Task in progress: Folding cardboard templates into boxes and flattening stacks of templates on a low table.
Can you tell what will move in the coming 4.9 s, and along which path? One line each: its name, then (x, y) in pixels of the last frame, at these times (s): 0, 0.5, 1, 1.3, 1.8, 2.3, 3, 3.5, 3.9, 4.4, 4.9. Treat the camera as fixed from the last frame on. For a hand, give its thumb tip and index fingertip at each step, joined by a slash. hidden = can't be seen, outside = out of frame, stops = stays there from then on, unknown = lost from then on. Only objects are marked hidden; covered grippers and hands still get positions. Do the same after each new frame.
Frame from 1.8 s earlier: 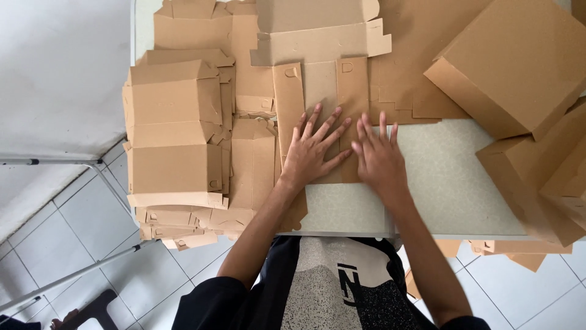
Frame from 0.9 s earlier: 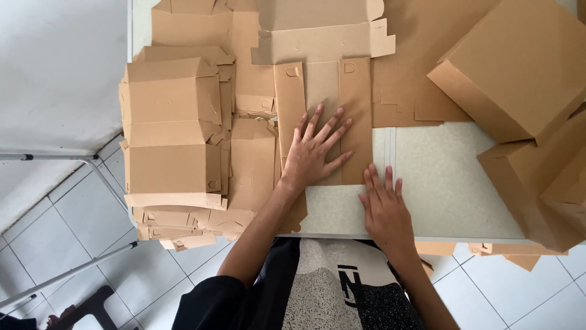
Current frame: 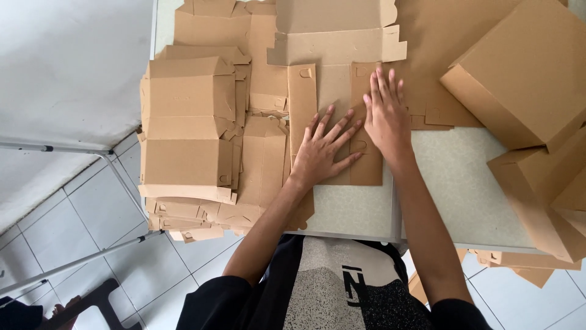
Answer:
brown cardboard box template: (334, 84) (335, 84) (343, 86) (342, 88) (348, 89) (348, 82) (348, 88) (350, 87) (348, 89) (348, 87) (348, 94)
left hand: (361, 155)/(363, 121) (361, 156)/(364, 122) (343, 158)/(351, 133) (320, 176)/(313, 143) (308, 194)/(305, 155) (313, 160)/(304, 160) (324, 152)/(312, 118) (344, 156)/(343, 126) (313, 167)/(296, 130) (347, 163)/(344, 129) (296, 190)/(294, 172)
right hand: (365, 98)/(372, 75) (360, 203)/(366, 177) (348, 198)/(348, 163) (359, 195)/(361, 168) (371, 198)/(384, 161) (367, 159)/(379, 156) (349, 154)/(353, 123) (345, 157)/(344, 129) (390, 167)/(399, 136) (350, 162)/(351, 131) (403, 188)/(414, 171)

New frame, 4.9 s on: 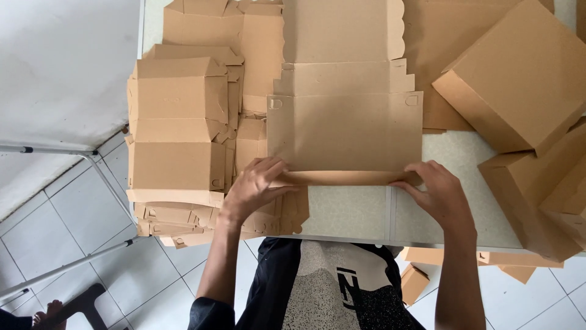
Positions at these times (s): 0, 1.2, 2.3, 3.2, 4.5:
brown cardboard box template: (343, 95) (347, 100) (343, 97) (344, 97) (331, 95)
left hand: (293, 192)/(290, 174) (312, 208)/(310, 199) (327, 151)/(318, 120) (314, 177)/(312, 175) (347, 182)/(338, 151)
right hand: (398, 188)/(409, 172) (376, 214)/(385, 184) (324, 220)/(324, 186) (333, 189)/(323, 171) (347, 128)/(350, 97)

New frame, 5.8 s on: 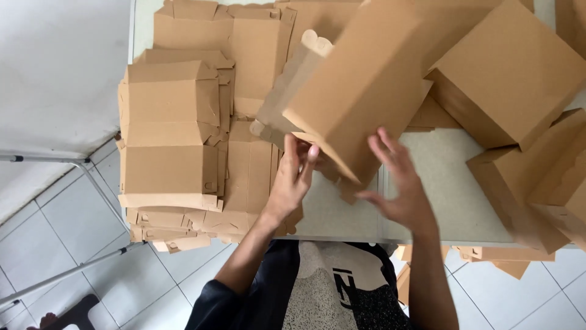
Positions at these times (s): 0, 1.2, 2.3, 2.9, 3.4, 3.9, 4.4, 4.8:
brown cardboard box template: (353, 92) (344, 175) (356, 103) (347, 101) (348, 101) (353, 100) stops
left hand: (317, 151)/(313, 142) (303, 235)/(324, 221) (307, 154)/(302, 131) (330, 156)/(314, 124) (346, 158)/(324, 123) (376, 160)/(367, 118) (374, 154)/(373, 120) (374, 157)/(373, 120)
right hand: (352, 202)/(371, 140) (394, 130)/(398, 115) (396, 131)/(421, 105) (356, 139)/(385, 108) (342, 151)/(366, 117) (343, 197)/(371, 165) (372, 144)/(376, 122) (368, 154)/(376, 132)

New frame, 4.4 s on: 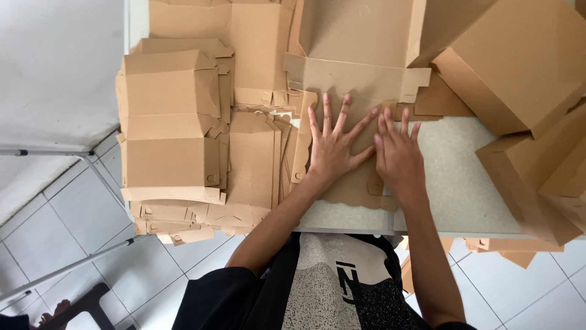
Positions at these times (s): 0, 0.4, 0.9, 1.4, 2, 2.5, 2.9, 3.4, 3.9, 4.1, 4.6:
brown cardboard box template: (357, 90) (355, 88) (353, 91) (346, 89) (341, 88) (342, 86) (344, 88) stops
left hand: (375, 148)/(375, 112) (375, 151)/(375, 113) (377, 147)/(374, 113) (310, 130)/(325, 98) (290, 115)/(290, 99) (312, 100)/(291, 69) (310, 107)/(310, 85) (299, 132)/(302, 104) (309, 137)/(302, 111) (303, 106)/(299, 79) (303, 140)/(305, 112)
right hand: (373, 138)/(378, 115) (369, 148)/(378, 126) (372, 169)/(379, 145) (333, 134)/(363, 95) (300, 137)/(324, 91) (304, 139)/(321, 94) (312, 139)/(327, 90) (308, 112)/(305, 82) stops

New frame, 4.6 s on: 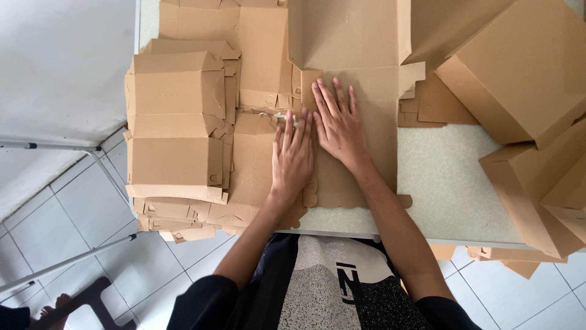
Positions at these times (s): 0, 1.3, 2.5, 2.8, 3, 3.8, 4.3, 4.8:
left hand: (309, 141)/(311, 115) (309, 118)/(309, 92) (315, 185)/(310, 161) (316, 202)/(318, 172) (306, 199)/(318, 170) (310, 162)/(314, 135) (305, 184)/(316, 155) (322, 160)/(323, 133)
right hand: (316, 113)/(313, 85) (316, 114)/(314, 86) (321, 191)/(326, 155) (320, 188)/(321, 152) (315, 198)/(316, 157) (313, 200)/(316, 156) (312, 197)/(316, 154) (343, 195)/(342, 168)

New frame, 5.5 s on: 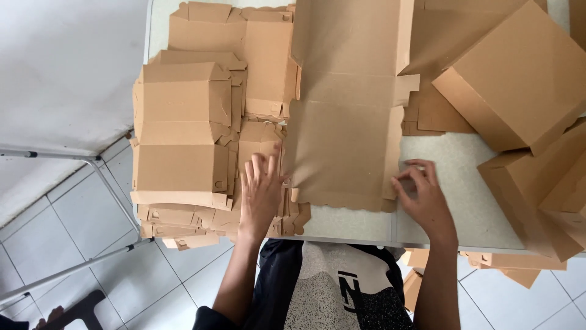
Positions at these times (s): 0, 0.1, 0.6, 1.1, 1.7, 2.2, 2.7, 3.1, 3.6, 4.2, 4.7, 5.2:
left hand: (287, 172)/(278, 148) (292, 176)/(290, 151) (355, 165)/(356, 146) (371, 144)/(372, 112) (370, 127)/(382, 101) (377, 139)/(383, 100) (380, 134)/(382, 99) (375, 137)/(380, 100) (387, 150)/(383, 102) (377, 143)/(384, 103) (383, 140)/(383, 101) (377, 139)/(382, 102)
right hand: (390, 180)/(401, 178) (390, 182)/(410, 164) (391, 200)/(398, 197) (383, 126)/(418, 96) (362, 128)/(386, 100) (352, 157)/(384, 127) (365, 150)/(384, 125) (361, 115)/(388, 89) (366, 186)/(386, 156) (372, 123)/(390, 100) (359, 202)/(375, 172) (374, 127)/(390, 105)

